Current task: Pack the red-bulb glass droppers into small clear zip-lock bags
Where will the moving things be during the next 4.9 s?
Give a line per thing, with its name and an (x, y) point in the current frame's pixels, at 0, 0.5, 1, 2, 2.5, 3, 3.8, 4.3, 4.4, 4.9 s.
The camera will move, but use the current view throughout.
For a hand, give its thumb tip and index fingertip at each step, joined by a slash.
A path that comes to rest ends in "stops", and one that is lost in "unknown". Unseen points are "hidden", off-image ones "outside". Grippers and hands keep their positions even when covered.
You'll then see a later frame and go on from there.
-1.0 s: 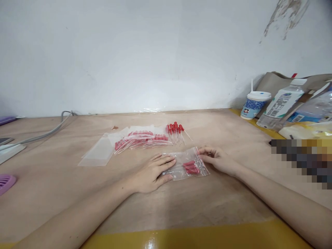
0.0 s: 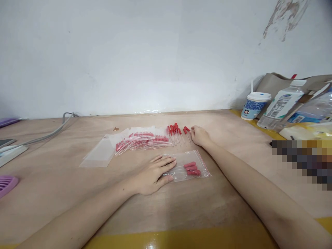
red-bulb glass dropper: (189, 133) (209, 136) (205, 149) (187, 159) (187, 166) stops
red-bulb glass dropper: hidden (185, 136) (185, 136) (185, 136) (185, 136) (188, 134) (214, 148) (209, 150) (209, 151) (200, 157)
right hand: (190, 132)/(191, 129) (206, 134)/(214, 126) (208, 144)/(211, 142) (195, 156)/(197, 156) (196, 145)/(197, 146) (187, 134)/(188, 130) (212, 146)/(221, 141) (213, 148)/(218, 146) (214, 148)/(217, 147) (210, 156)/(212, 154)

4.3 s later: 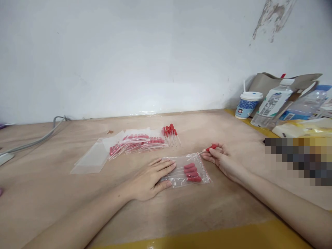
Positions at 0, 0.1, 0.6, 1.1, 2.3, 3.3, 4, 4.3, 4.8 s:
clear zip-lock bag: (186, 170) (186, 170) (186, 170) (186, 170) (185, 169) (203, 130) (193, 135) stops
clear zip-lock bag: (92, 156) (92, 156) (92, 156) (92, 156) (92, 156) (92, 156) (98, 151) (87, 148) (178, 178)
red-bulb glass dropper: (205, 151) (205, 151) (196, 158) (196, 162) (182, 162) hidden hidden hidden hidden
right hand: (208, 148)/(214, 146) (209, 148)/(213, 147) (206, 157)/(207, 154) (205, 164)/(204, 160) (195, 160)/(190, 162) (214, 128)/(212, 127) (202, 141)/(206, 148) (197, 139)/(200, 145) (173, 131)/(175, 130)

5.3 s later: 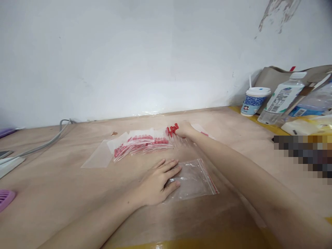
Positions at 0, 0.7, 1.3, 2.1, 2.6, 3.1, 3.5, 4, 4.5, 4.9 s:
clear zip-lock bag: (190, 180) (189, 175) (190, 174) (189, 170) (188, 171) (188, 171) (187, 170) (190, 167) stops
red-bulb glass dropper: (179, 130) (212, 150) (213, 147) (199, 163) (193, 170) (190, 177) (190, 178) (190, 175) stops
left hand: (180, 184)/(184, 167) (179, 187)/(184, 170) (179, 187)/(185, 169) (179, 183)/(185, 165) (180, 184)/(181, 168) (180, 183)/(179, 165) (179, 183)/(178, 163) (177, 177)/(181, 164) stops
right hand: (175, 131)/(176, 129) (208, 149)/(217, 134) (208, 145)/(218, 134) (208, 166)/(209, 161) (205, 169)/(204, 169) (206, 167)/(205, 177) (201, 168)/(205, 170) (203, 150)/(205, 148) (178, 135)/(178, 135) (183, 132)/(184, 125)

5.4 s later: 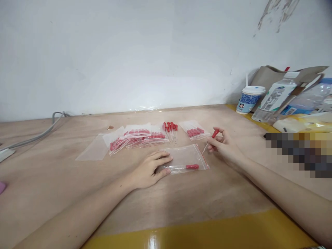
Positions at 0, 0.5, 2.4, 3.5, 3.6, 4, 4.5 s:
red-bulb glass dropper: (210, 141) (200, 156) (184, 164) (184, 164) (184, 164) (184, 164) hidden
red-bulb glass dropper: hidden hidden hidden (195, 156) (194, 156) (193, 158) (188, 160)
right hand: (207, 138)/(213, 129) (208, 156)/(206, 155) unknown

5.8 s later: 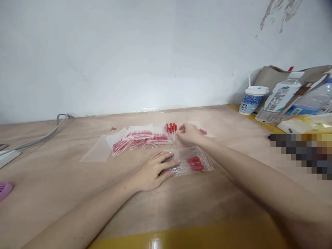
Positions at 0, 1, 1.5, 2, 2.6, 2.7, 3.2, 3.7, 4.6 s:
red-bulb glass dropper: (176, 133) (215, 140) (200, 152) (197, 155) (188, 157) stops
red-bulb glass dropper: hidden (180, 132) (180, 132) (180, 132) (180, 132) (180, 132) (180, 132) (179, 124) (213, 140)
right hand: (179, 134)/(180, 131) (212, 137)/(219, 131) (206, 150)/(206, 149) (201, 153)/(198, 152) (197, 154)/(201, 155) (196, 153)/(200, 155) (193, 133)/(194, 132) (175, 123)/(177, 119) (212, 139)/(220, 134)

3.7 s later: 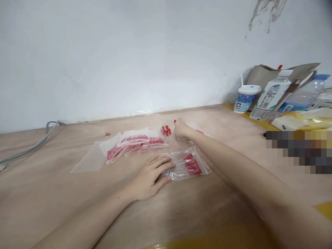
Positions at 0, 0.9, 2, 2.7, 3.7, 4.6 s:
clear zip-lock bag: (186, 164) (185, 164) (187, 164) (186, 164) (185, 163) (193, 161)
red-bulb glass dropper: (187, 172) (187, 172) (187, 172) (187, 172) (187, 172) (195, 171)
red-bulb glass dropper: (175, 127) (210, 143) (203, 149) (193, 155) (184, 158) (188, 158)
left hand: (170, 178)/(176, 166) (170, 177)/(176, 164) (170, 177)/(176, 162) (171, 177)/(177, 161) (171, 177)/(177, 162) (168, 172)/(167, 151)
right hand: (172, 126)/(173, 121) (209, 141)/(217, 135) (206, 147)/(209, 148) (201, 154)/(194, 152) (193, 152)/(197, 153) (201, 154)/(198, 156)

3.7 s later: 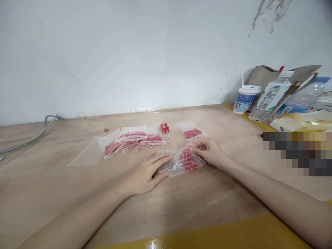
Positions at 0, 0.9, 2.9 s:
clear zip-lock bag: (182, 160) (190, 159) (196, 130)
red-bulb glass dropper: (184, 168) (191, 168) hidden
left hand: (168, 174)/(174, 159) (165, 168)/(165, 148) (100, 145)/(98, 142)
right hand: (190, 150)/(194, 151) (198, 152)/(195, 153) (182, 138)/(182, 133)

